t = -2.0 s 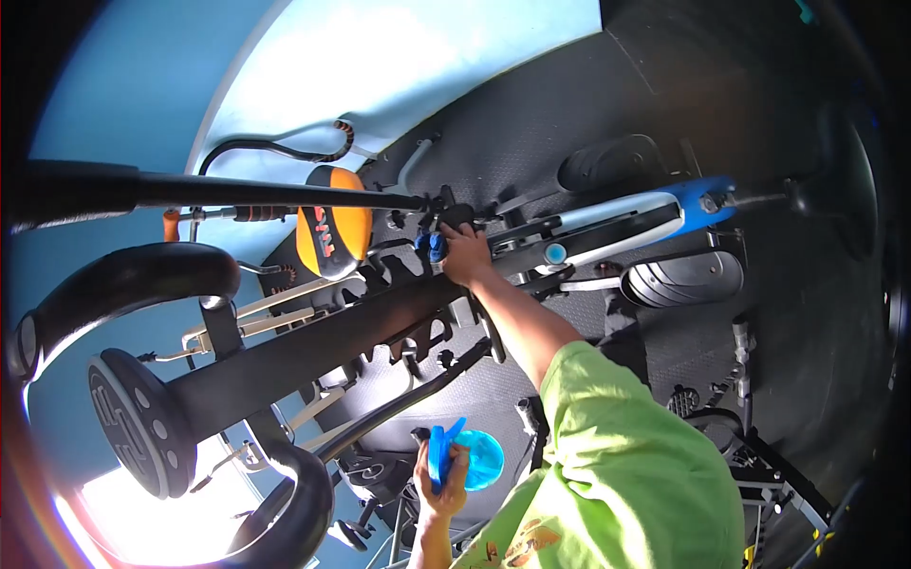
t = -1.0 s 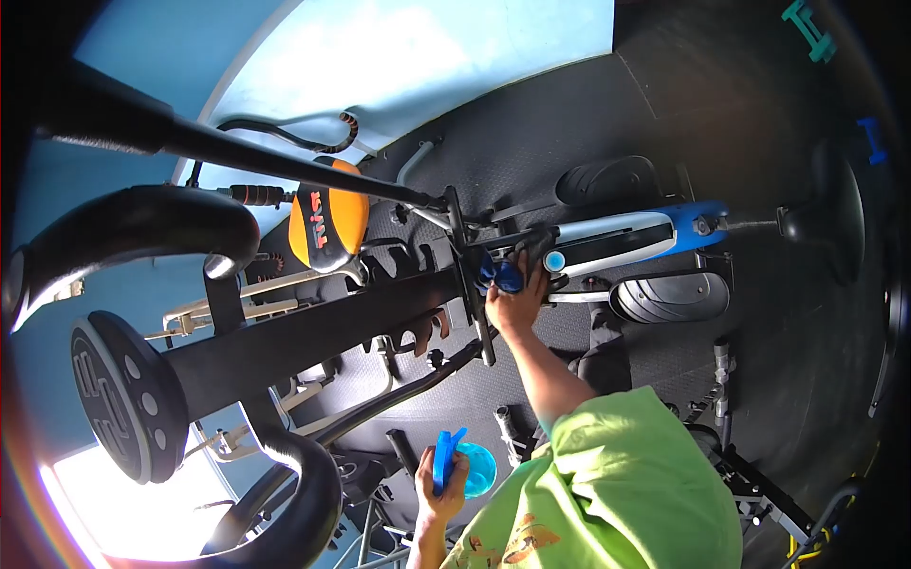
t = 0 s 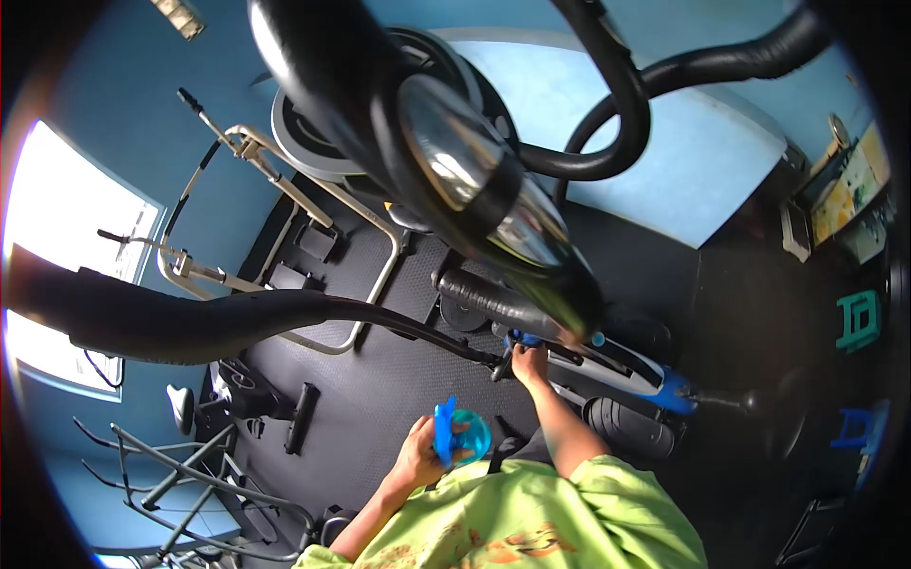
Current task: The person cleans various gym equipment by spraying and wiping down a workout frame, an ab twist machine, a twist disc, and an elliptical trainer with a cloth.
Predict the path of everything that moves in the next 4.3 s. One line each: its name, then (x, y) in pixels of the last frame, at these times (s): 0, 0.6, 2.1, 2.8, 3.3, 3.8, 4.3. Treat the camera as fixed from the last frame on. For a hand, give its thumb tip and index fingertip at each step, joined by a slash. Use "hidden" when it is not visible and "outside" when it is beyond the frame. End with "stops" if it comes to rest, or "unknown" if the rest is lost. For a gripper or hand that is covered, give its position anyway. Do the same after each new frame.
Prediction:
blue spray bottle: (458, 435) (405, 444) (569, 372) (564, 370) (564, 356) (558, 362) (560, 362)
blue and grey cloth: (522, 341) (489, 351) (558, 369) (647, 379) (583, 315) (582, 305) (567, 300)
left hand: (469, 455)/(460, 431) (411, 436)/(396, 433) (562, 376)/(576, 351) (561, 377)/(573, 353) (564, 359)/(563, 341) (561, 365)/(560, 351) (564, 366)/(562, 351)
right hand: (517, 344)/(524, 342) (491, 369)/(494, 350) (559, 354)/(561, 349) (623, 377)/(638, 359) (590, 329)/(587, 322) (592, 320)/(589, 321) (577, 311)/(575, 312)

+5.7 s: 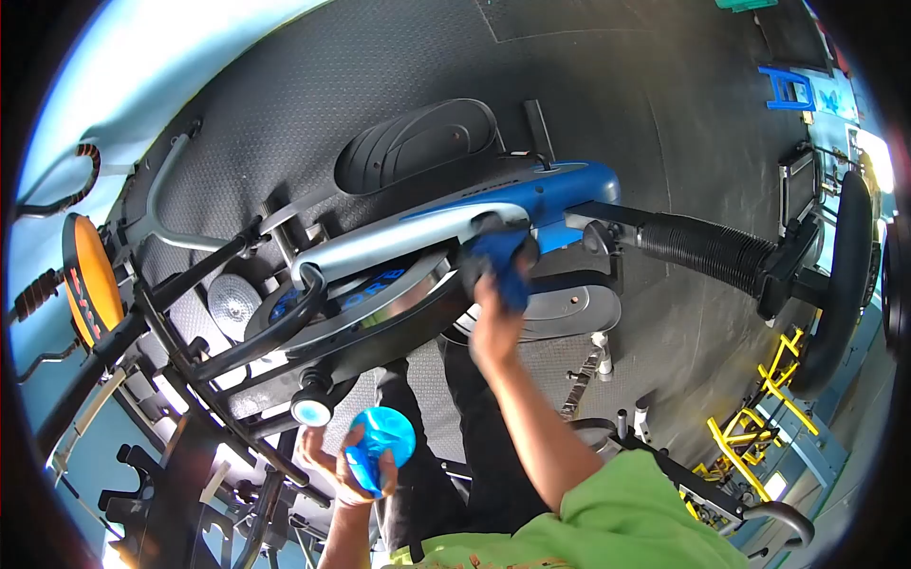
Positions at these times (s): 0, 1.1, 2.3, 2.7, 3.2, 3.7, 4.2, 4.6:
blue spray bottle: (377, 445) (448, 372) (421, 329) (425, 324) (461, 312) (450, 314) stops
blue and grey cloth: (498, 263) (356, 242) (285, 258) (280, 268) (458, 182) (475, 177) (446, 199) (414, 204)
left hand: (385, 454)/(356, 431) (459, 369)/(451, 333) (455, 343)/(458, 311) (458, 338)/(459, 311) (467, 323)/(456, 282) (471, 315)/(466, 286) stops
right hand: (487, 278)/(506, 254) (381, 259)/(369, 239) (285, 273)/(294, 277) (277, 284)/(304, 273) (438, 198)/(465, 198) (455, 193)/(479, 193) (442, 199)/(452, 192) (419, 218)/(452, 212)

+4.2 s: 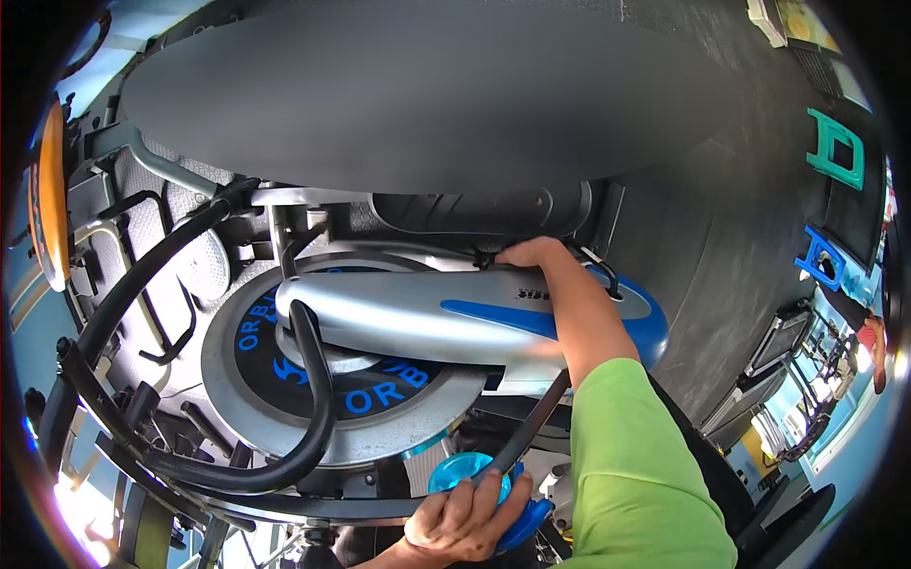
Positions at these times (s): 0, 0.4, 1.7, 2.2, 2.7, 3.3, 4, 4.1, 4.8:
blue spray bottle: (484, 494) (491, 501) (590, 305) (588, 319) (591, 356) (589, 356) (641, 315) (573, 332) (550, 562)
blue and grey cloth: (488, 257) (470, 290) (572, 278) (532, 269) (616, 280) (647, 288) (586, 361) (564, 384) (580, 373)
left hand: (507, 497)/(522, 478) (515, 504)/(520, 479) (611, 305)/(591, 236) (630, 331)/(639, 274) (642, 364)/(646, 324) (638, 361)/(643, 323) (629, 328)/(630, 257) (581, 335)/(569, 259) (552, 557)/(584, 553)
right hand: (486, 260)/(495, 247) (474, 325)/(505, 312) (527, 306)/(539, 297) (563, 314)/(555, 308) (619, 290)/(622, 294) (634, 285)/(637, 303) (566, 357)/(571, 338) (543, 365)/(542, 341) (546, 406)/(587, 379)

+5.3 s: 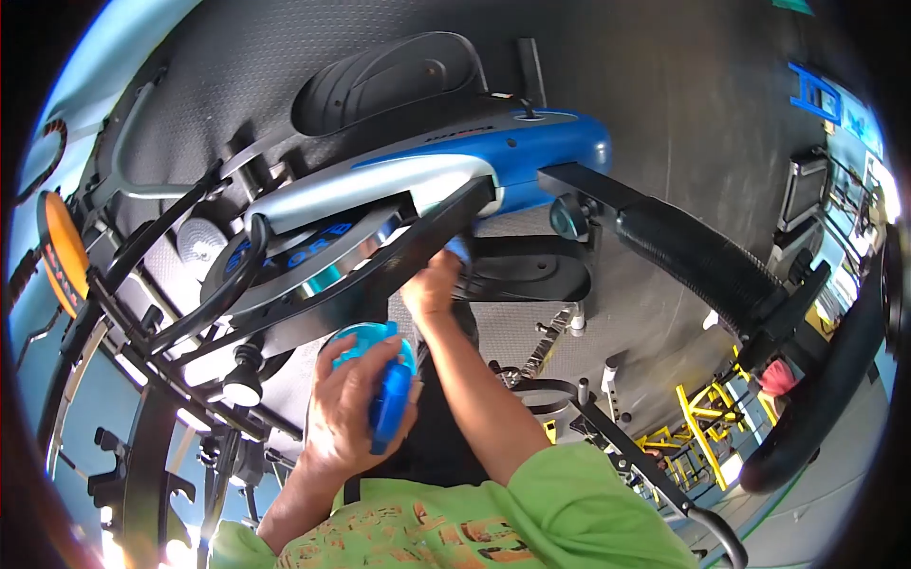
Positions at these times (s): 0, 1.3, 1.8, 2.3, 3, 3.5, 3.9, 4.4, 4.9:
blue spray bottle: (379, 374) (354, 375) (349, 370) (374, 362) (367, 339) (348, 325) (346, 336) (363, 393) (396, 409)
blue and grey cloth: (455, 259) (336, 251) (351, 253) (331, 261) hidden hidden hidden (386, 339) (408, 362)
left hand: (400, 389)/(392, 344) (364, 375)/(353, 339) (355, 370)/(352, 337) (370, 364)/(387, 337) (365, 338)/(373, 311) (350, 327)/(340, 296) (349, 340)/(340, 312) (370, 394)/(373, 361) (402, 416)/(417, 388)
right hand: (417, 257)/(427, 235) (315, 267)/(335, 238) (330, 261)/(349, 245) (315, 265)/(317, 249) (380, 241)/(379, 224) (427, 268)/(429, 263) (407, 261)/(410, 256) (388, 350)/(374, 339) (411, 374)/(410, 357)

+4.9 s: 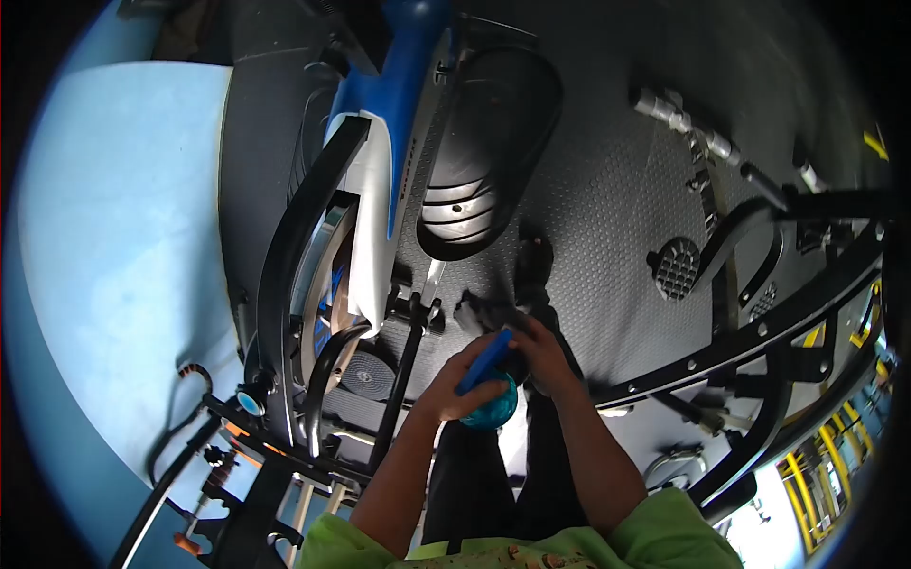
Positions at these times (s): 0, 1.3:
blue spray bottle: (487, 384) (485, 277)
blue and grey cloth: (498, 324) (558, 137)
left hand: (501, 391)/(505, 344) (494, 277)/(479, 240)
right hand: (503, 334)/(505, 319) (552, 145)/(570, 115)

